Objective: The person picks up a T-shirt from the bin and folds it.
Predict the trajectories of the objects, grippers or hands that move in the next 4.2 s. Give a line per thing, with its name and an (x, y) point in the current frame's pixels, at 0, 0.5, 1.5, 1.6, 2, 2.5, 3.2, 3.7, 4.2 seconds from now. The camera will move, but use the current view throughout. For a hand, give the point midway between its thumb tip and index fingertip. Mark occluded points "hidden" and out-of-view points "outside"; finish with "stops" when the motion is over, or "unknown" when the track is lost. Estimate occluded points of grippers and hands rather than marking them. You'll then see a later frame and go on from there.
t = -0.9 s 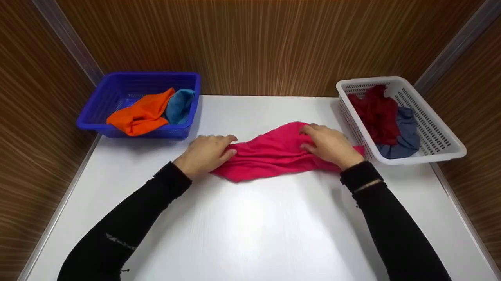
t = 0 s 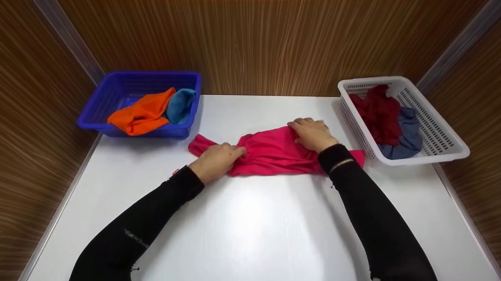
pink T-shirt: (274, 152) (276, 131) (268, 126) (267, 126) (268, 129) (258, 157) (260, 163) (260, 164) (266, 163)
left hand: (245, 157) (247, 135) (262, 102) (253, 100) (219, 112) (219, 176) (233, 149) (244, 156) (241, 156)
right hand: (296, 131) (305, 96) (290, 119) (301, 127) (325, 114) (309, 169) (289, 150) (279, 138) unknown

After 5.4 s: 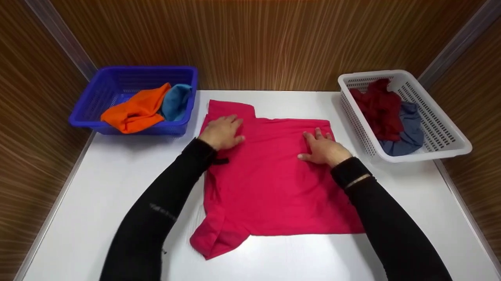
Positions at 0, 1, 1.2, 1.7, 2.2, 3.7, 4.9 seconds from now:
left hand: (247, 127) (238, 108) (238, 128) (245, 121) (237, 84) (246, 147) (243, 189)
right hand: (306, 142) (307, 142) (306, 142) (307, 142) (307, 142) (304, 135) (306, 153)

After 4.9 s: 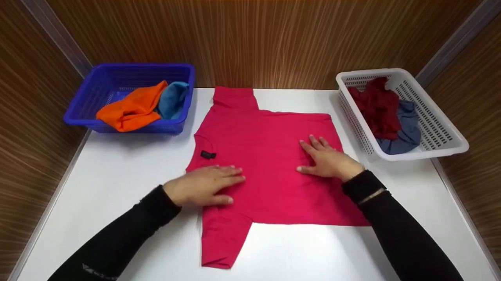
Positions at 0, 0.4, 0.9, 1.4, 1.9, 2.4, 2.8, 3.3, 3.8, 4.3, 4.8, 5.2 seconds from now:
pink T-shirt: (268, 169) (267, 170) (268, 170) (266, 171) (267, 171) (255, 170) (255, 169) (253, 170) (254, 170) (253, 170) (258, 169) (258, 169)
left hand: (240, 188) (224, 202) (201, 223) (219, 190) (230, 168) (215, 170) stops

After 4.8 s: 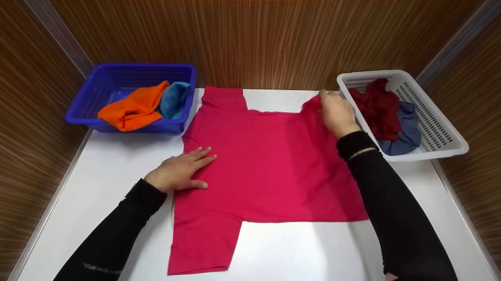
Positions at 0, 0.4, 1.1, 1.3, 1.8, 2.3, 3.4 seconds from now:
right hand: (325, 102) (316, 112) (306, 134) (309, 145) (333, 202) (341, 211) (342, 162)

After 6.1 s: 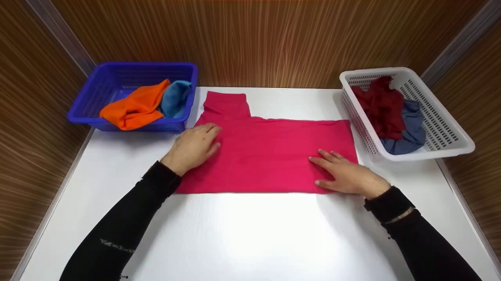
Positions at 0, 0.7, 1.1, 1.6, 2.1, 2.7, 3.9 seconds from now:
pink T-shirt: (262, 155) (262, 157) (261, 174) (261, 180) (262, 180) (263, 180) (263, 163)
right hand: (317, 168) (307, 147) (307, 162) (313, 159) (317, 143) (322, 138) (327, 130)

